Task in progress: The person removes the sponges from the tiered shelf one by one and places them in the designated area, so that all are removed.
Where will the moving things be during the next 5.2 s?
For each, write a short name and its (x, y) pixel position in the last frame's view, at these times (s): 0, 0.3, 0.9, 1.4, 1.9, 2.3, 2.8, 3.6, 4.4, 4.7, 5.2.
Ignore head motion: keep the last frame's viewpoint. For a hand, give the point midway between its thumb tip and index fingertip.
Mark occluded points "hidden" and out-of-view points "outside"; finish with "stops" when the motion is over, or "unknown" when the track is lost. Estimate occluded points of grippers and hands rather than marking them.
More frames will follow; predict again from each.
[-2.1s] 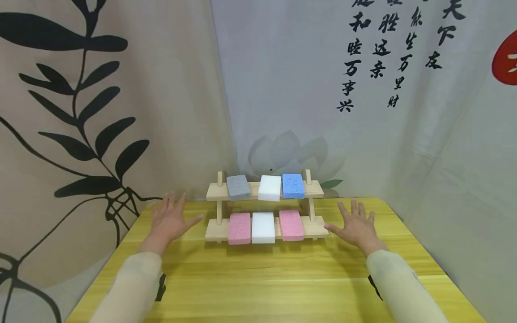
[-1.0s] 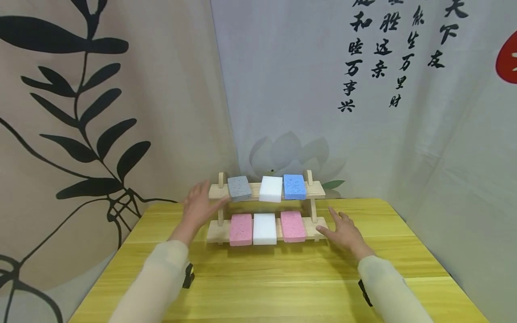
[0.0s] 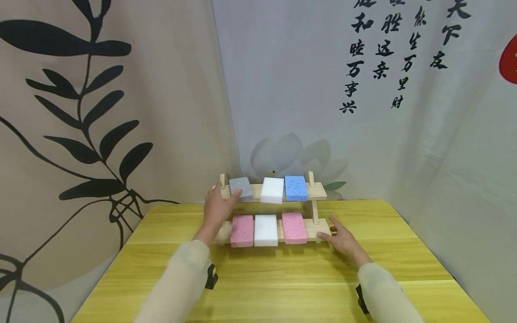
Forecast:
gray sponge: (241, 188) (241, 188) (241, 188) (241, 188) (241, 188) (240, 188) (240, 187) (232, 190) (198, 199) (191, 206) (183, 212)
left hand: (225, 185) (227, 186) (230, 188) (232, 189) (235, 190) (236, 191) (237, 192) (228, 193) (193, 204) (186, 210) (177, 217)

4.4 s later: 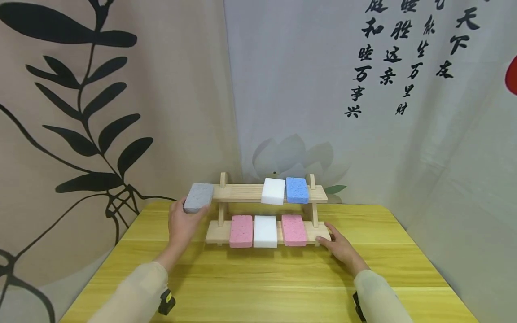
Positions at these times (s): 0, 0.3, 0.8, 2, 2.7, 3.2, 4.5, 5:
gray sponge: (199, 197) (191, 204) (183, 210) (186, 223) (189, 222) (192, 221) (193, 224) (193, 226)
left hand: (193, 202) (186, 208) (176, 214) (179, 226) (182, 226) (185, 224) (185, 229) (183, 231)

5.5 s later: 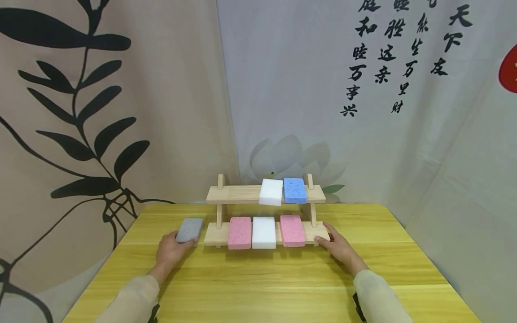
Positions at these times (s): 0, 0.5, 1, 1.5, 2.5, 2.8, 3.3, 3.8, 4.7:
white sponge: (271, 192) (271, 192) (271, 192) (271, 192) (271, 192) (271, 192) (271, 190) (271, 191) (252, 187)
left hand: (182, 236) (180, 237) (178, 229) (187, 209) (243, 191) (256, 192) (266, 195) (268, 195) (247, 193)

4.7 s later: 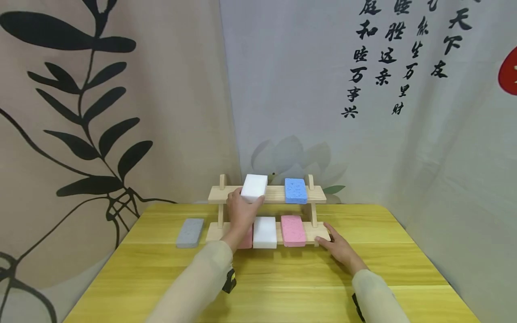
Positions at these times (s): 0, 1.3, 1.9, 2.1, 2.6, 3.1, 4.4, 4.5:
white sponge: (254, 188) (187, 187) (159, 200) (158, 205) (157, 214) (159, 223) (163, 230) (163, 230)
left hand: (249, 193) (179, 193) (153, 205) (151, 209) (149, 218) (151, 227) (155, 234) (155, 234)

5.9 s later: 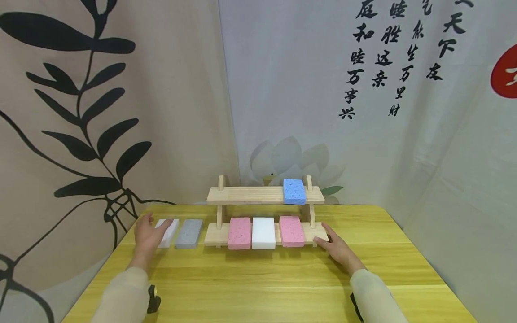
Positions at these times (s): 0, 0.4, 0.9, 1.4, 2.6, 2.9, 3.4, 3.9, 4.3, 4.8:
left hand: (156, 216) (172, 205) (201, 194) (233, 187) (281, 192) (287, 192) stops

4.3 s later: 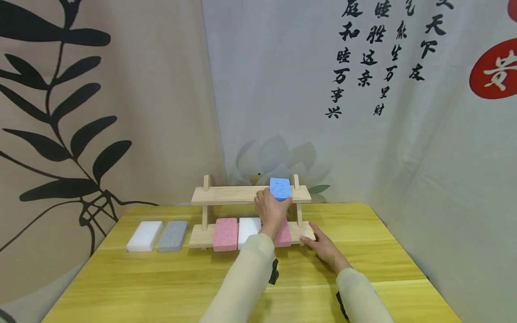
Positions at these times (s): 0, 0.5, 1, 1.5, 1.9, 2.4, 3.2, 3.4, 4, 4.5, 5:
blue sponge: (280, 188) (278, 189) (269, 185) (246, 186) (219, 189) (179, 189) (122, 207) (117, 212) (113, 225) (112, 232) (115, 236)
left hand: (275, 194) (274, 194) (263, 190) (239, 192) (211, 195) (168, 195) (111, 212) (105, 217) (99, 229) (99, 237) (102, 241)

